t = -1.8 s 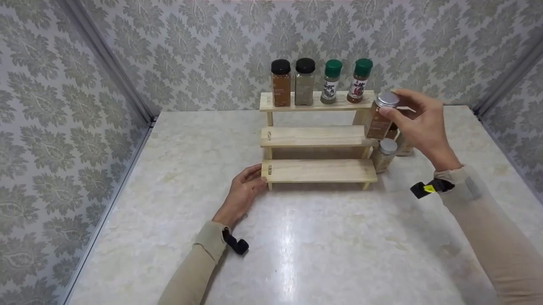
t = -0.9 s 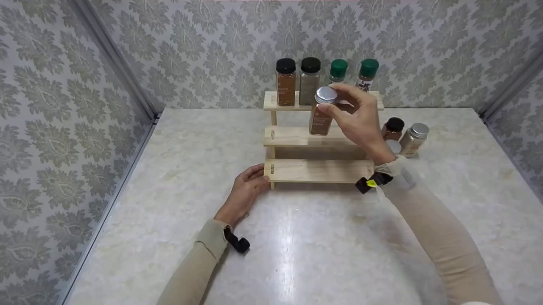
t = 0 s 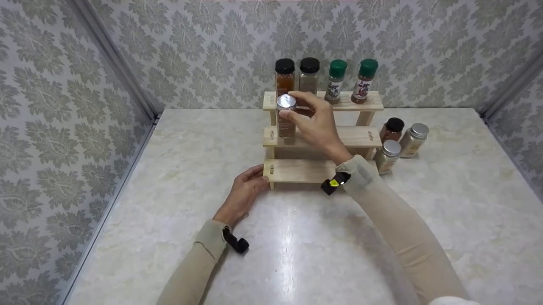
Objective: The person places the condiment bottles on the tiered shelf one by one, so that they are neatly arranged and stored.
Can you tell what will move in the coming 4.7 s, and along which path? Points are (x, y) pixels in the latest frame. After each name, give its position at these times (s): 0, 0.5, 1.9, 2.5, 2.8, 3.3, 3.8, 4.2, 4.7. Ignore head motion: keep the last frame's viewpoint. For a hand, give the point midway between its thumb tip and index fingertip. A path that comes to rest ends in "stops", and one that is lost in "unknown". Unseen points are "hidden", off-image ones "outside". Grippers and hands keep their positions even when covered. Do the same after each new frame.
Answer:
silver-capped beige spice bottle: (388, 158) (388, 158) (388, 158) (388, 158) (388, 158) (390, 157) (387, 156) (389, 155) (398, 145)
right hand: (280, 103) (278, 106) (353, 105) (380, 127) (384, 136) (381, 145) (382, 145) (387, 142) (398, 131)

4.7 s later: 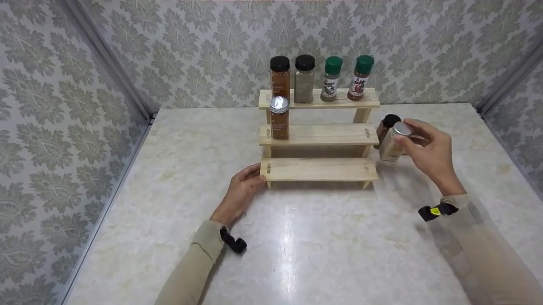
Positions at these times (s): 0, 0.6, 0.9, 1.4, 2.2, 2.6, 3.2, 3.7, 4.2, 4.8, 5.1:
silver-capped beige spice bottle: (395, 142) (395, 121) (377, 115) (346, 110) (310, 116) (303, 117) stops
right hand: (394, 128) (394, 103) (376, 96) (344, 92) (305, 100) (297, 102) (298, 103) (311, 94) (353, 91) (401, 99) (407, 108)

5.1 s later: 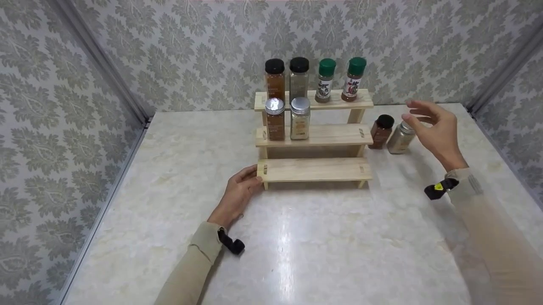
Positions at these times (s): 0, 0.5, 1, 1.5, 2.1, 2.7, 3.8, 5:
silver-capped beige spice bottle: (401, 138) (401, 137) (401, 137) (402, 137) (404, 133) (399, 129) (355, 119) (324, 117)
right hand: (400, 108) (401, 121) (400, 126) (399, 126) (401, 122) (396, 116) (351, 104) (318, 105)

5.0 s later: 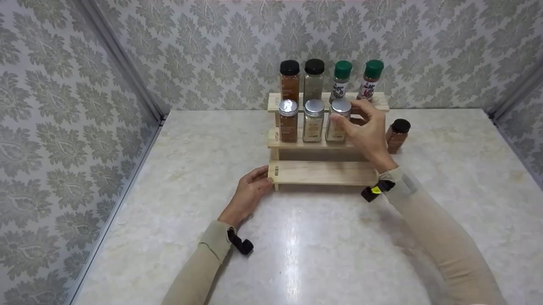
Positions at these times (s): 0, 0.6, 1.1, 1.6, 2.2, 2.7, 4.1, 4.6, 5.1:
black-capped reddish-brown spice bottle: (396, 136) (396, 136) (396, 136) (396, 136) (396, 136) (398, 138) (400, 135) (409, 128) (414, 122)
right hand: (332, 107) (333, 108) (340, 106) (372, 98) (401, 105) (399, 120) (398, 120) (407, 110) (409, 101)

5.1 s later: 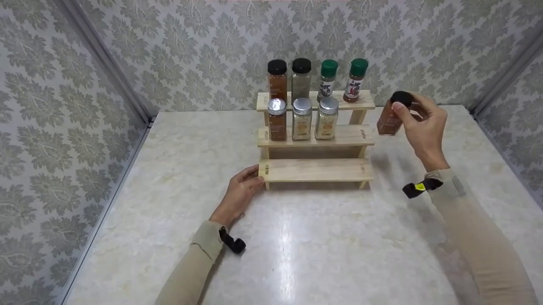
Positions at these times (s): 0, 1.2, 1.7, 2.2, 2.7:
black-capped reddish-brown spice bottle: (393, 114) (361, 117) (354, 118) stops
right hand: (393, 98) (358, 100) (352, 103) stops

